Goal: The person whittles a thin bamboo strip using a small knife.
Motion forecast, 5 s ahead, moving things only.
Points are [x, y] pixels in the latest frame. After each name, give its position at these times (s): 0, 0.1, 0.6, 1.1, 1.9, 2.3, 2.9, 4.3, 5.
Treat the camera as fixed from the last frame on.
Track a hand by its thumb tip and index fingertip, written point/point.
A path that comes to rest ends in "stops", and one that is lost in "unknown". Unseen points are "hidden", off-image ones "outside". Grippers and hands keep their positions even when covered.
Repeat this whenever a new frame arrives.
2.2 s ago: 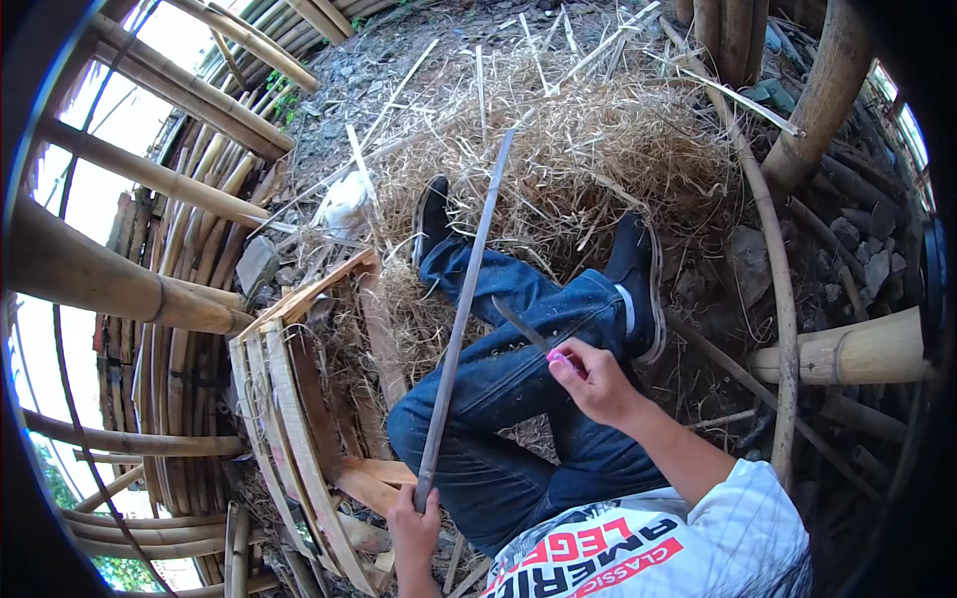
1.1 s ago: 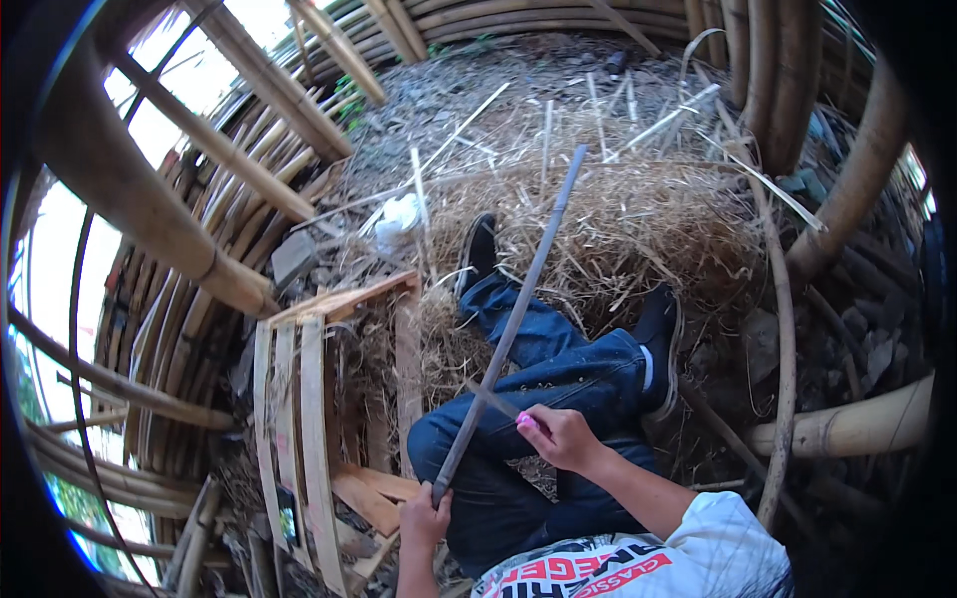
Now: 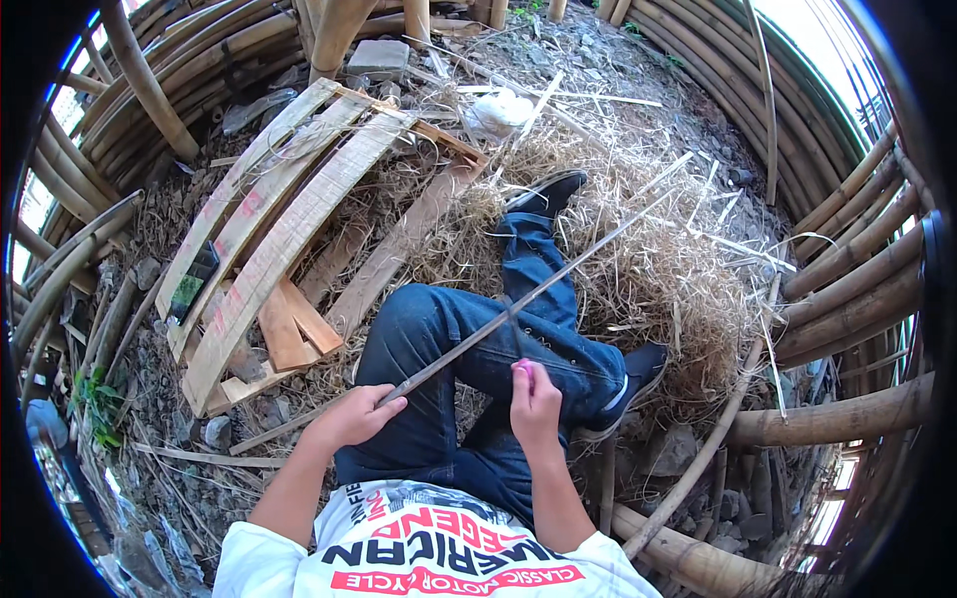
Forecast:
thin bamboo strip: [505, 315] [503, 317] [504, 321] [523, 344] [539, 385] [536, 391] [538, 380] [544, 375] [543, 371]
small knife with pink handle: [520, 350] [517, 352] [520, 356] [518, 364] [527, 388] [513, 401] [525, 389] [553, 373] [498, 393]
left hand: [403, 397]/[392, 403] [403, 395]/[392, 404] [409, 399]/[392, 408] [416, 407]/[407, 411] [435, 463]/[429, 459] [434, 455]/[424, 456] [433, 454]/[423, 451] [440, 447]/[430, 448] [438, 440]/[425, 443]
right hand: [520, 367]/[514, 368] [516, 368]/[513, 370] [518, 366]/[517, 367] [525, 367]/[523, 373] [531, 397]/[544, 411] [521, 412]/[533, 422] [530, 397]/[539, 410] [542, 395]/[552, 403] [509, 401]/[518, 409]

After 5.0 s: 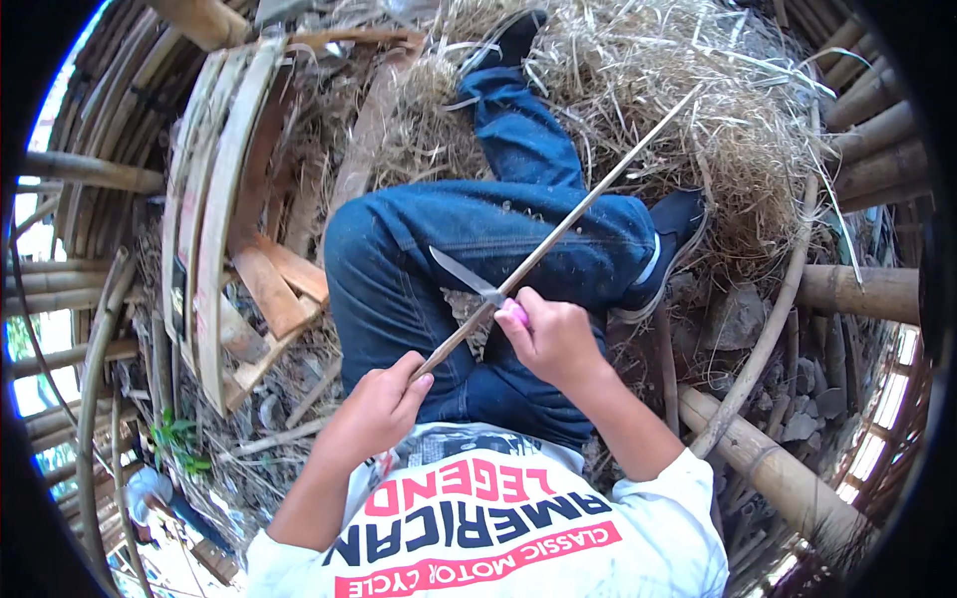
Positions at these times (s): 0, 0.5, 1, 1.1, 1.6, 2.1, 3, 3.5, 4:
thin bamboo strip: [541, 251] [551, 227] [555, 231] [545, 231] [541, 229] [541, 227] [541, 242] [533, 248] [528, 263]
small knife with pink handle: [490, 293] [530, 272] [535, 256] [528, 258] [528, 261] [529, 261] [522, 262] [522, 271] [526, 272]
left hand: [429, 371]/[419, 376] [421, 360]/[411, 373] [431, 361]/[421, 361] [420, 359]/[411, 360] [417, 350]/[404, 357] [414, 349]/[400, 354] [423, 370]/[409, 376] [413, 373]/[401, 379] [417, 381]/[404, 387]
right hand: [504, 301]/[524, 306] [535, 282]/[540, 293] [546, 272]/[547, 291] [542, 273]/[545, 292] [538, 279]/[544, 296] [539, 277]/[540, 290] [525, 279]/[539, 297] [523, 289]/[540, 305] [529, 289]/[548, 306]

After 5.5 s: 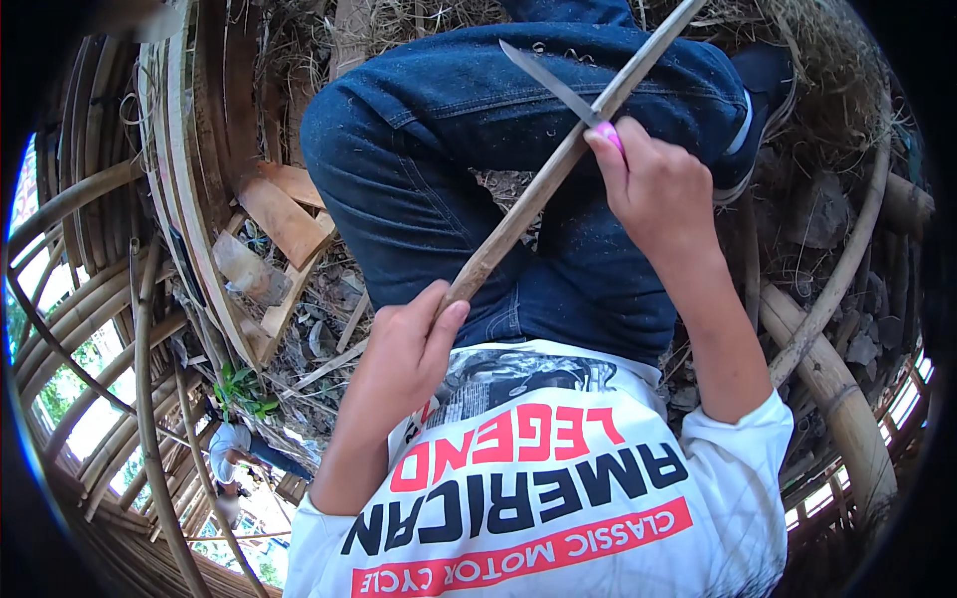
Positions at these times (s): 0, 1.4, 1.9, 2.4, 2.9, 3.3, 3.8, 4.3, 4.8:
thin bamboo strip: [580, 138] [595, 102] [575, 113] [590, 136] [620, 138] [625, 125] [608, 114] [607, 99] [617, 112]
small knife with pink handle: [585, 112] [637, 96] [497, 218] [530, 215] [556, 217] [570, 183] [562, 193] [579, 184] [580, 188]
left hand: [463, 301]/[453, 319] [451, 301]/[449, 325] [450, 317]/[434, 336] [450, 336]/[444, 354] [490, 300]/[519, 310] [519, 320]/[511, 310] [505, 327]/[505, 309] [509, 316]/[510, 292] [530, 326]/[514, 299]
right hand: [593, 137]/[624, 153] [646, 109]/[666, 134] [519, 238]/[528, 224] [550, 233]/[549, 220] [575, 224]/[579, 231] [583, 204]/[596, 215] [583, 214]/[589, 230] [595, 207]/[601, 230] [601, 206]/[610, 217]

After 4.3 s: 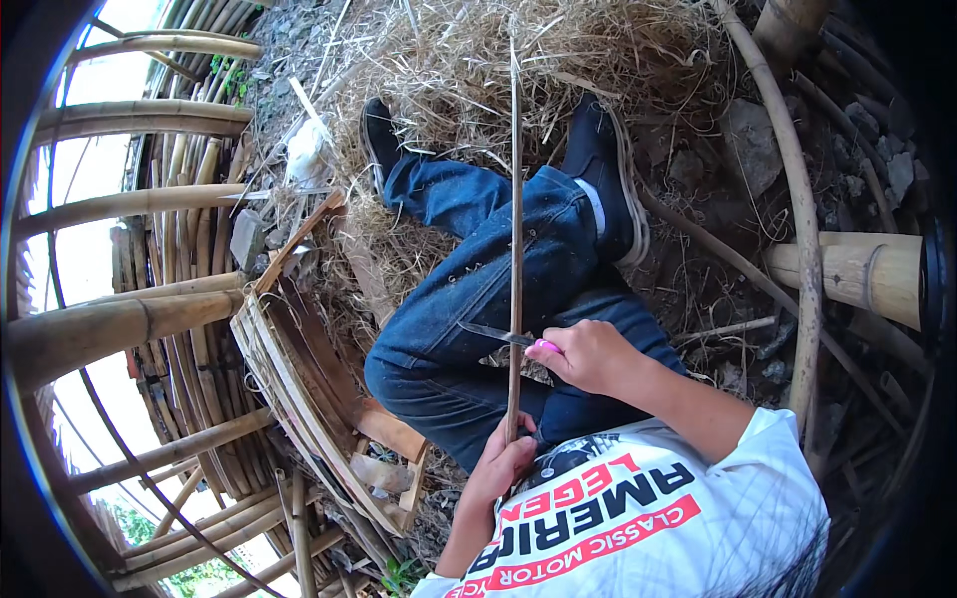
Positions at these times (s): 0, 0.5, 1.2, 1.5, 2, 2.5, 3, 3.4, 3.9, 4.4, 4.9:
thin bamboo strip: [517, 266] [531, 267] [534, 267] [539, 269] [532, 274] [519, 285] [498, 256] [510, 240] [526, 255] [531, 265] [522, 265]
small knife with pink handle: [519, 339] [541, 332] [558, 334] [554, 334] [539, 339] [532, 330] [491, 356] [511, 336] [537, 339] [524, 329] [515, 330]
left hand: [532, 437]/[532, 422] [554, 437]/[536, 424] [563, 444]/[546, 428] [564, 448]/[548, 428] [560, 455]/[545, 430] [552, 455]/[537, 431] [525, 441]/[523, 429] [524, 433]/[522, 420] [540, 444]/[541, 426] [556, 446]/[545, 422] [556, 453]/[536, 428]
right hand: [531, 348]/[560, 353] [559, 334]/[575, 335] [573, 345]/[588, 348] [571, 339]/[588, 341] [559, 336]/[571, 336] [557, 323]/[572, 327] [525, 362]/[536, 339] [539, 342]/[557, 335] [550, 344]/[569, 339] [538, 336]/[558, 332] [535, 337]/[557, 334]

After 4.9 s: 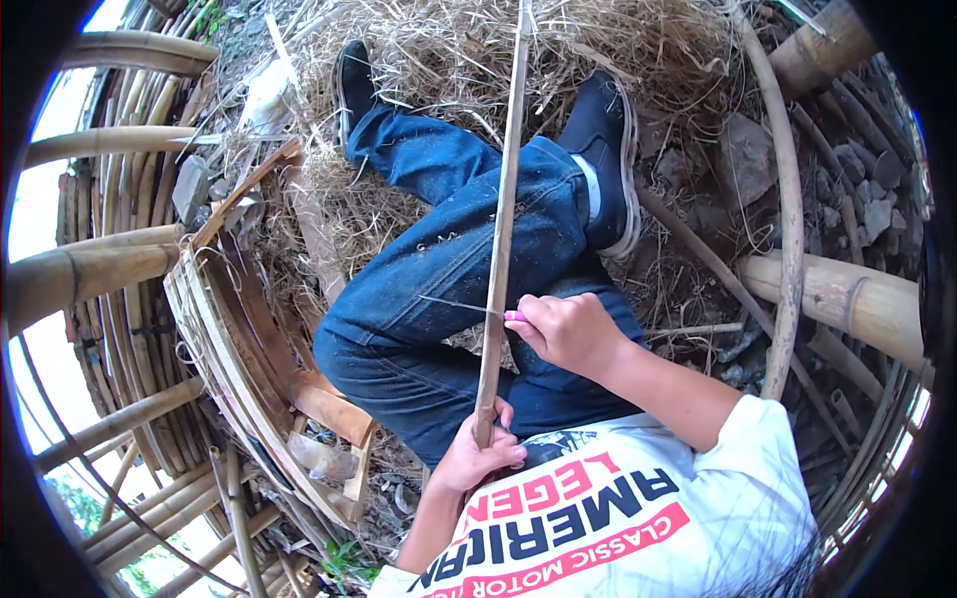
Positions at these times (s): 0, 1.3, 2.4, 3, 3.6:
thin bamboo strip: [502, 239] [506, 269] [507, 296] [508, 302] [515, 306]
small knife with pink handle: [490, 311] [491, 329] [496, 325] [513, 319] [525, 331]
left hand: [528, 448]/[505, 419] [527, 466]/[504, 438] [533, 470]/[510, 440] [538, 470]/[517, 439] [538, 474]/[519, 442]
right hand: [513, 321]/[537, 319] [518, 338]/[541, 334] [518, 338]/[544, 336] [524, 335]/[552, 333] [538, 341]/[561, 334]

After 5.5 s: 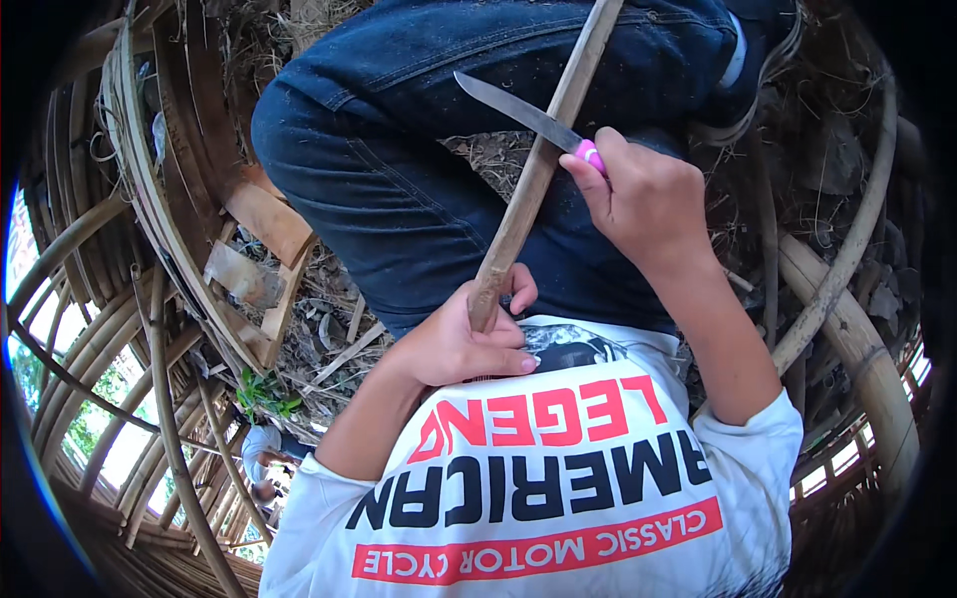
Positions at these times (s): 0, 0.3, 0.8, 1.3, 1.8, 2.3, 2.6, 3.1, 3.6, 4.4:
thin bamboo strip: [559, 120] [570, 129] [583, 144] [568, 133] [567, 138] [572, 143] [566, 130] [560, 113] [574, 83] [583, 79]
small knife with pink handle: [555, 132] [566, 138] [594, 157] [565, 120] [574, 134] [608, 143] [580, 82] [527, 157] [523, 165] [546, 158]
left hand: [538, 364]/[519, 311] [539, 366]/[521, 316] [538, 372]/[521, 316] [543, 367]/[520, 309] [534, 371]/[510, 316] [537, 369]/[518, 314] [532, 367]/[510, 310] [525, 357]/[505, 303] [522, 336]/[498, 307] [524, 338]/[500, 307]
right hand: [571, 171]/[617, 175] [567, 167]/[615, 169] [592, 177]/[630, 178] [572, 147]/[616, 154] [579, 164]/[621, 169] [602, 159]/[639, 165] [585, 107]/[622, 122] [535, 185]/[570, 183] [533, 188]/[576, 188] [551, 182]/[596, 187]

